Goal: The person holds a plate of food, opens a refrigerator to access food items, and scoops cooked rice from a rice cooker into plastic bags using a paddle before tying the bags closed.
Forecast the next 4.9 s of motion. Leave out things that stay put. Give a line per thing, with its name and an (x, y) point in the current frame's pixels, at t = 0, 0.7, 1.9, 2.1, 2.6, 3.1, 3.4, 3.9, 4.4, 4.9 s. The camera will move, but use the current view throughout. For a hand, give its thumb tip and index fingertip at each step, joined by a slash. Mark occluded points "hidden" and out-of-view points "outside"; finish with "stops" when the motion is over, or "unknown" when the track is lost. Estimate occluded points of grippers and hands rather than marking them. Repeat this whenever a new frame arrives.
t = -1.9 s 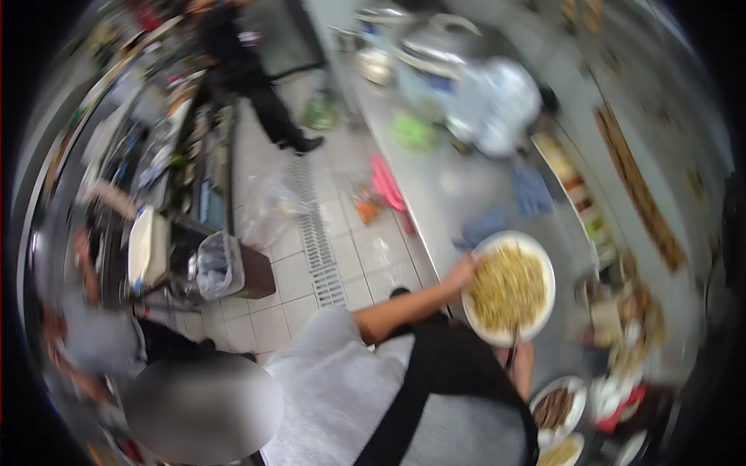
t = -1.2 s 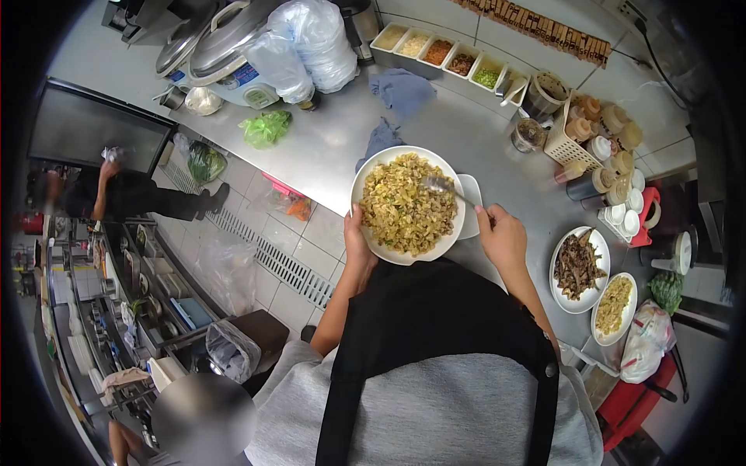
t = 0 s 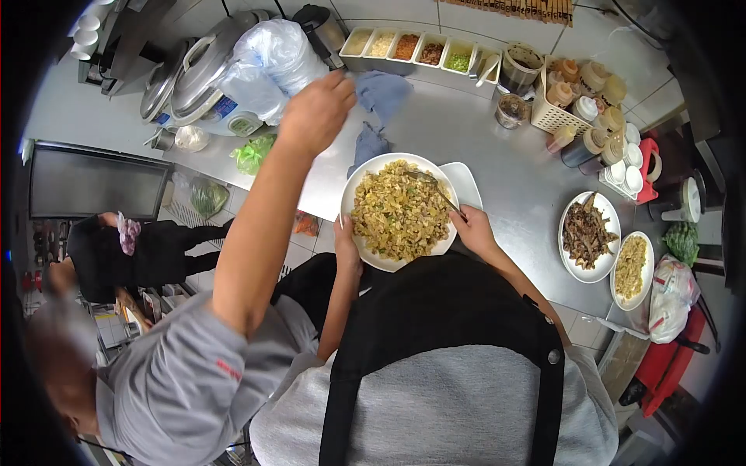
white plate of fried rice: (400, 212) (407, 208) (410, 211) (409, 210) (404, 209) (406, 209) (409, 208) (407, 207) (403, 206) (369, 223)
metal spoon: (445, 197) (486, 164) (445, 225) (444, 221) (448, 215) (460, 215) (453, 216) (438, 196) (429, 205) (386, 202)
left hand: (344, 196)/(349, 183) (350, 209)/(352, 205) (353, 208)/(355, 205) (354, 210)/(356, 207) (348, 212)/(346, 210) (351, 208)/(350, 209) (350, 208)/(351, 207) (349, 207)/(349, 205) (349, 211)/(350, 209) (326, 236)/(328, 238)
right hand: (451, 210)/(453, 215) (476, 187)/(483, 191) (469, 240)/(471, 240) (469, 237)/(472, 238) (469, 227)/(475, 228) (477, 225)/(480, 222) (482, 229)/(486, 227) (472, 209)/(476, 199) (457, 209)/(460, 202) (410, 204)/(415, 197)

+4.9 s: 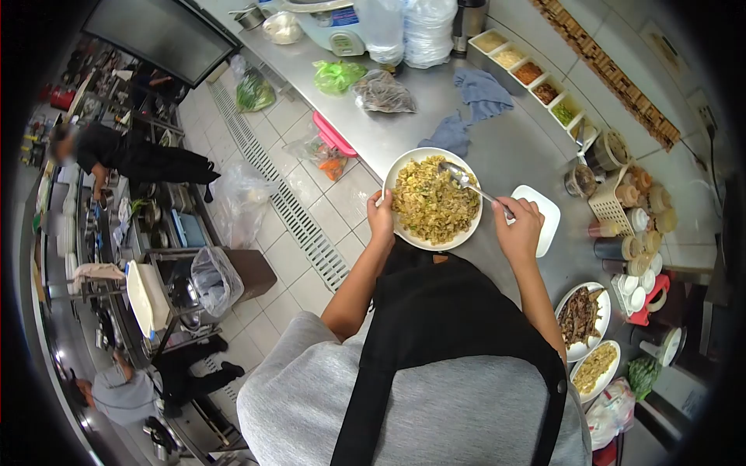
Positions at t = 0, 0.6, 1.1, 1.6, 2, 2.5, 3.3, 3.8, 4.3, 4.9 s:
metal spoon: (476, 189) (477, 175) (461, 192) (426, 193) (432, 192) (441, 184) (452, 184) (455, 186) (461, 187) (469, 184)
left hand: (388, 187)/(384, 189) (397, 205)/(380, 203) (397, 210)/(382, 206) (369, 241)/(360, 237) (371, 233)/(360, 229) (378, 228)/(367, 223) (392, 222)/(382, 217) (392, 223)/(382, 217) (393, 219)/(383, 213) (393, 203)/(375, 190)
right hand: (496, 202)/(500, 200) (499, 187)/(504, 184) (481, 203)/(486, 201) (442, 198)/(449, 193) (450, 200)/(454, 195) (463, 195)/(469, 193) (477, 197)/(481, 192) (478, 200)/(483, 196) (483, 202)/(489, 198) (486, 193)/(492, 191)

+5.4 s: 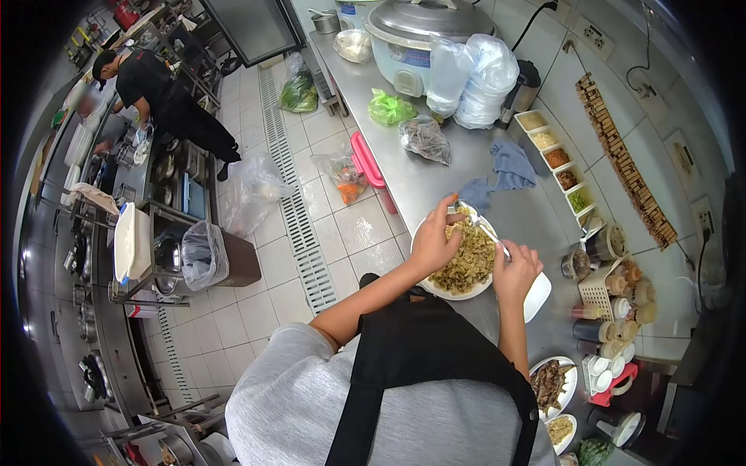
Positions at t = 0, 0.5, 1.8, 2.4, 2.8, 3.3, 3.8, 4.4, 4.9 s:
metal spoon: (492, 234) (482, 235) (494, 255) (493, 254) (488, 254) (484, 267) (486, 280) stops
blue cleaning cloth: (476, 193) (476, 193) (476, 193) (476, 193) (476, 193) (477, 193) (460, 180) stops
clear plastic bag of dark food: (425, 139) (425, 139) (425, 139) (425, 139) (425, 139) (425, 139) (427, 137) (419, 144) (410, 150)
left hand: (453, 227)/(453, 196) (443, 228)/(434, 198) (416, 250)/(402, 234) (415, 258)/(405, 241) (412, 236)/(393, 227) (474, 199)/(472, 170) (444, 154)/(440, 123) (397, 153)/(380, 143) (389, 162)/(374, 156)
right hand: (501, 245)/(505, 243) (495, 247)/(498, 245) (507, 273)/(511, 272) (510, 271)/(512, 269) (506, 272)/(508, 271) (504, 286)/(506, 285) (505, 300)/(506, 299) stops

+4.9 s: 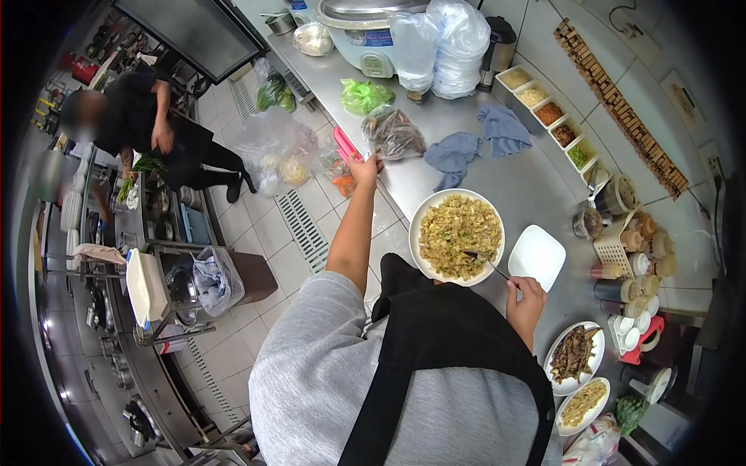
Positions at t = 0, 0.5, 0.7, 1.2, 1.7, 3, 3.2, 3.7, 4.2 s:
metal spoon: (490, 263) (492, 254) (486, 253) (481, 256) (483, 256) (466, 257) (466, 258) (465, 254) (458, 261)
left hand: (375, 152)/(357, 149) (400, 231)/(387, 225) (398, 228)/(395, 226) (418, 235)/(403, 232) (412, 228)/(398, 237) (399, 235)/(403, 236) (402, 238)/(401, 238) (406, 242)/(400, 244) (414, 245)/(407, 239)
right hand: (513, 281)/(514, 279) (510, 273)/(512, 274) (506, 270)/(509, 273) (502, 274)/(505, 279) (501, 274)/(504, 278) (489, 272)/(494, 275) (486, 273)/(491, 276) (484, 264)/(493, 269) (480, 278)/(486, 271)

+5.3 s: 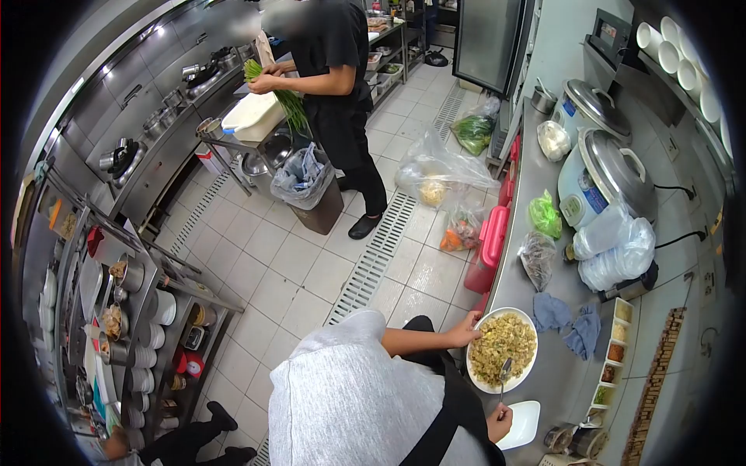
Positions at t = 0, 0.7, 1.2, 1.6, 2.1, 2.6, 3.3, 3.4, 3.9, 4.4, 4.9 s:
white plate of fried rice: (502, 351) (502, 351) (502, 351) (502, 351) (502, 351) (502, 351) (502, 351) (502, 351) (496, 346) (508, 355) (508, 373)
metal spoon: (504, 380) (503, 376) (502, 378) (504, 377) (503, 374) (507, 372) (503, 377) (503, 377) (504, 372) (517, 379) (517, 394)
left hand: (480, 332)/(482, 311) (480, 325)/(474, 315) (482, 327)/(476, 317) (483, 323)/(480, 323) (478, 321)/(473, 316) (472, 340)/(472, 317) (475, 341)/(471, 321) (473, 340)/(470, 320) (471, 338)/(470, 317) (483, 339)/(487, 316) (488, 355)/(493, 333)
right hand: (501, 403)/(498, 407) (502, 400)/(500, 405) (501, 399)/(499, 404) (504, 398)/(501, 404) (502, 395)/(501, 402) (506, 394)/(503, 402) (502, 401)/(499, 407) (501, 401)/(500, 405) (502, 396)/(502, 398) (512, 401)/(508, 407) (516, 418)/(513, 419)

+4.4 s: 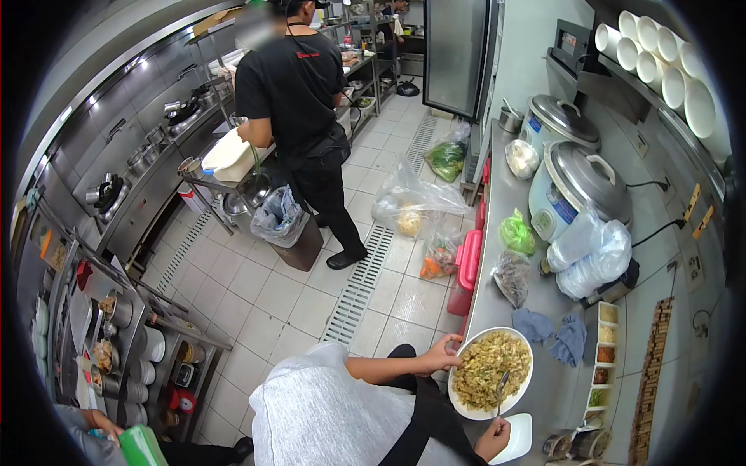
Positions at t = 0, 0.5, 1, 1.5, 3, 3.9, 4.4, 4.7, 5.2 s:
white plate of fried rice: (491, 373) (493, 389) (492, 375) (501, 394) (506, 401) (498, 374) (501, 386) (496, 391) (479, 370)
metal spoon: (501, 394) (503, 408) (501, 396) (510, 417) (514, 427) (515, 406) (513, 410) (507, 415) (492, 389)
left hand: (461, 360)/(464, 338) (467, 374)/(471, 353) (464, 362)/(467, 337) (477, 377)/(483, 353) (488, 380)/(493, 358) (474, 359)/(477, 336) (478, 370)/(482, 349) (474, 373)/(477, 351) (458, 357)/(458, 334)
right hand: (499, 416)/(495, 422) (504, 431)/(502, 433) (499, 416)/(494, 426) (505, 433)/(495, 443) (502, 447)/(499, 447) (507, 431)/(504, 431) (507, 433)/(499, 439) (502, 430)/(495, 438) (490, 409)/(494, 408)

